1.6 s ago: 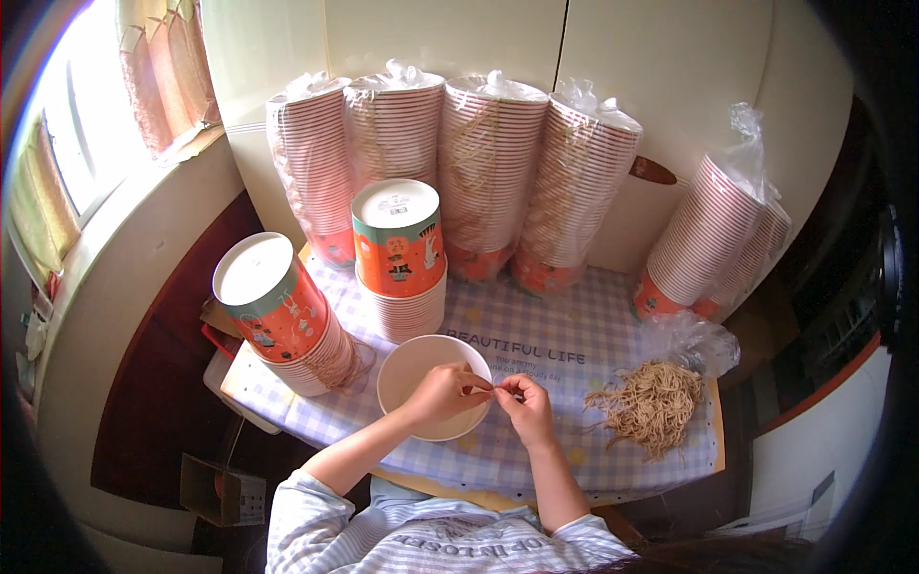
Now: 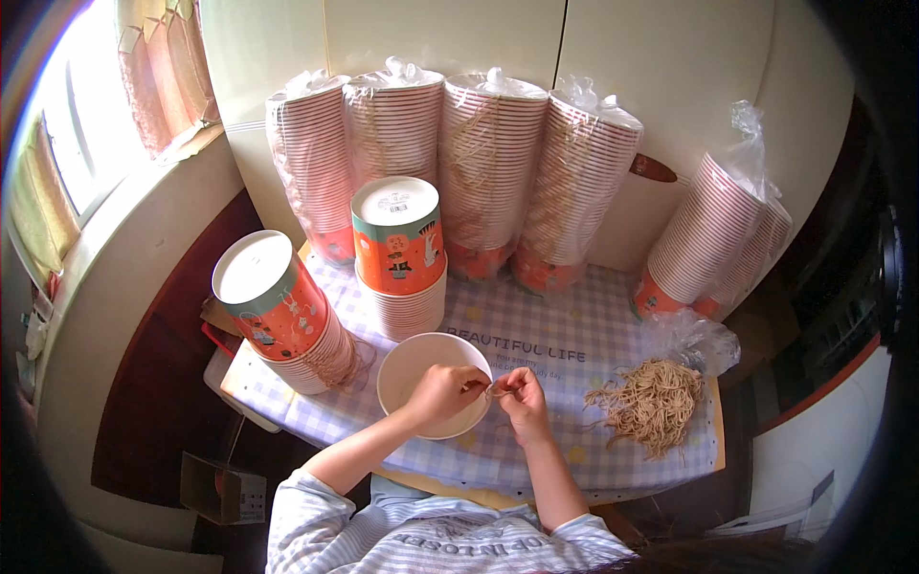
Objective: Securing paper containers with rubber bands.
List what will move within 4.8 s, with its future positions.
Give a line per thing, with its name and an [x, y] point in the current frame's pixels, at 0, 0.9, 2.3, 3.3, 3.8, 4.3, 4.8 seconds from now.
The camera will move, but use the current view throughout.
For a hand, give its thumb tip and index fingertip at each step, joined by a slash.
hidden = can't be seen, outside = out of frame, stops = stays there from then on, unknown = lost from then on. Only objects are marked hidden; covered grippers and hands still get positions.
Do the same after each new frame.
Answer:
right hand: [495, 391]/[509, 381] [494, 389]/[508, 382] [492, 400]/[498, 390] [498, 390]/[504, 389] [496, 394]/[496, 395] [496, 397]/[497, 401] [497, 403]/[497, 405]

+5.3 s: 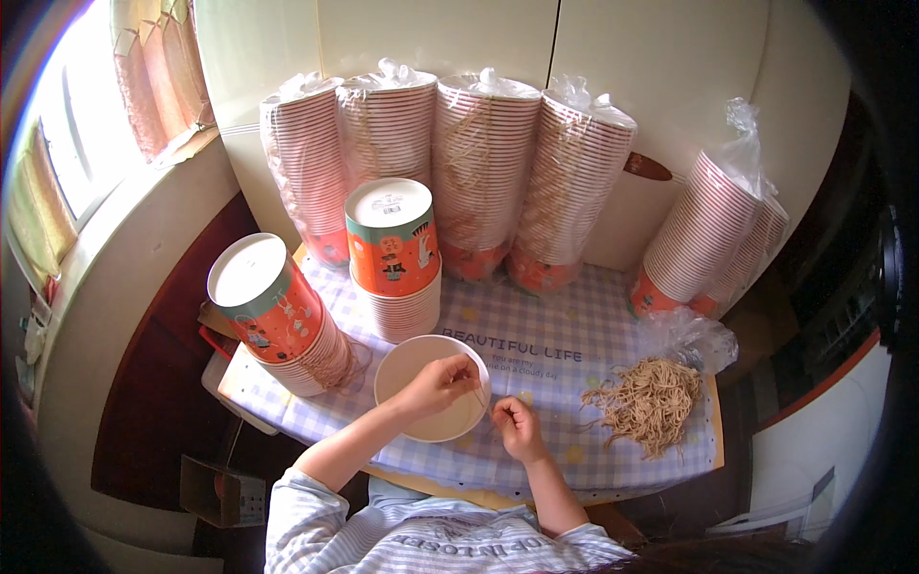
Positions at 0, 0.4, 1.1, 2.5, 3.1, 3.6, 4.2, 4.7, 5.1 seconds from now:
orange paper bucket with white interior: [431, 387] [432, 385] [487, 359] stops
piece of tan twine: [484, 403] [488, 416] [476, 432] [481, 430] [476, 431] [475, 429] [489, 443] [493, 440] [495, 453]
left hand: [478, 384]/[476, 383] [479, 420]/[471, 401] [447, 402]/[455, 390] [465, 434]/[465, 434] [475, 446]/[472, 444] [473, 432]/[474, 431] [478, 415]/[478, 412] [478, 407]/[477, 409] [478, 406]/[477, 407]
right hand: [492, 411]/[493, 412] [503, 412]/[498, 415] [471, 467]/[465, 466] [470, 467]/[474, 468] [470, 462]/[474, 462] [466, 469]/[470, 468] [461, 484]/[469, 483] [459, 486]/[468, 485] [449, 503]/[451, 500]

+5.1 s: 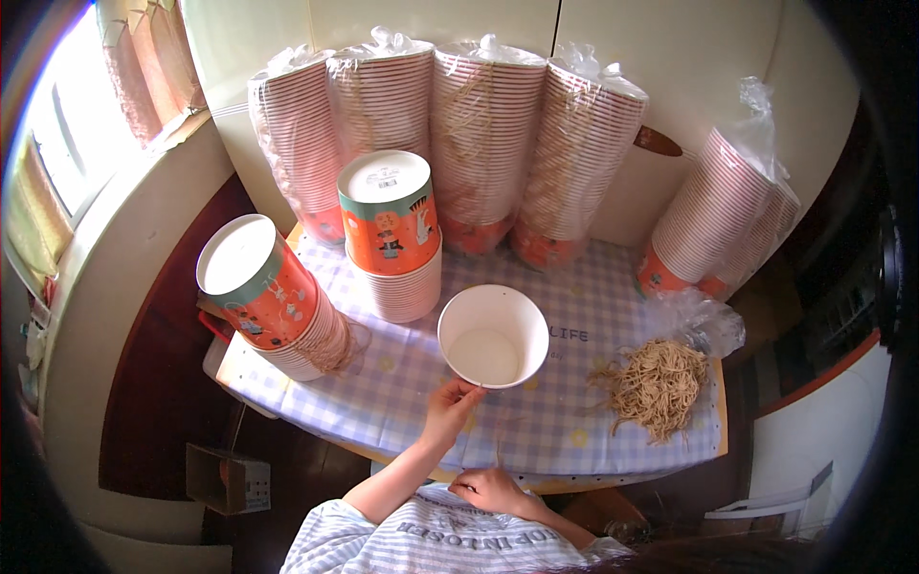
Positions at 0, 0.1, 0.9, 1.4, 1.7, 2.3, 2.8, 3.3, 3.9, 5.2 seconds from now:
orange paper bucket with white interior: [492, 336] [492, 336] [503, 351] [518, 389] [512, 389] [518, 390] [535, 388] [555, 388] [555, 385] [550, 392]
piece of tan twine: [498, 438] [500, 440] [581, 428] [593, 419] [553, 400] [469, 420] [495, 414] [546, 399] [550, 409] [545, 426]
left hand: [481, 389]/[480, 390] [476, 390]/[476, 390] [472, 404]/[485, 392] [540, 439]/[548, 422] [535, 432]/[538, 415] [439, 354]/[439, 347] [445, 372]/[442, 369] [490, 390]/[492, 379] [505, 386]/[507, 376] [496, 397]/[498, 385]
right hand: [452, 489]/[454, 485] [458, 497]/[459, 492] [648, 449]/[641, 430] [637, 458]/[619, 386] [594, 449]/[573, 362] [466, 442]/[438, 416] [516, 448]/[492, 415] [567, 432]/[580, 390] [569, 430]/[577, 391] [548, 445]/[543, 406]

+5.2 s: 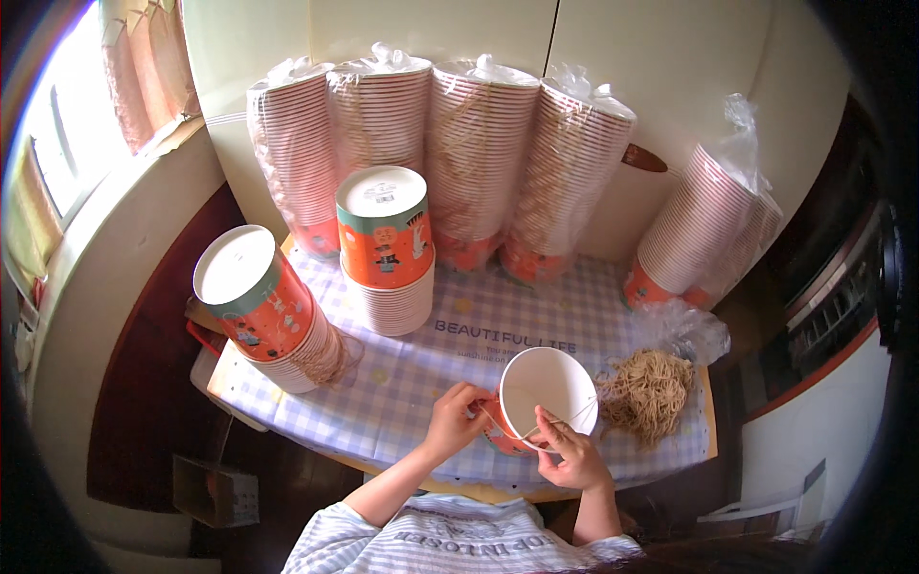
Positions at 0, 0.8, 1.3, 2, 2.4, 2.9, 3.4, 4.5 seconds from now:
piece of tan twine: [538, 433] [534, 404] [525, 409] [521, 411] [522, 411] [505, 410] [498, 413] [494, 402]
left hand: [489, 407]/[491, 395] [474, 417]/[472, 409] [472, 420]/[470, 412] [471, 424]/[473, 414] [473, 424]/[473, 413] [472, 423]/[472, 411] [474, 420]/[472, 413] [484, 406]/[483, 404]
right hand: [541, 452]/[537, 414] [518, 423]/[504, 417] [490, 419]/[486, 410] [490, 418]/[486, 411] [488, 417]/[486, 413] [497, 410]/[490, 405] [488, 415]/[486, 404] [500, 405]/[503, 395]

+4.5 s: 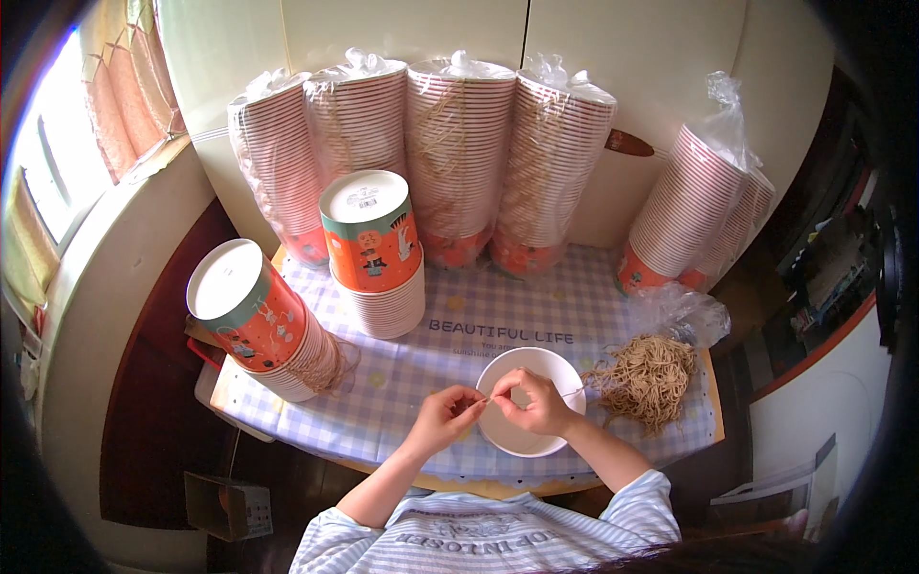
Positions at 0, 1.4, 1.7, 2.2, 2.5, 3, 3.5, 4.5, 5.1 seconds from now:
left hand: [481, 403]/[481, 401] [454, 387]/[449, 378] [472, 405]/[474, 396] [474, 405]/[476, 397] [474, 405]/[474, 398] [479, 403]/[474, 401] [479, 404]/[475, 397] stops

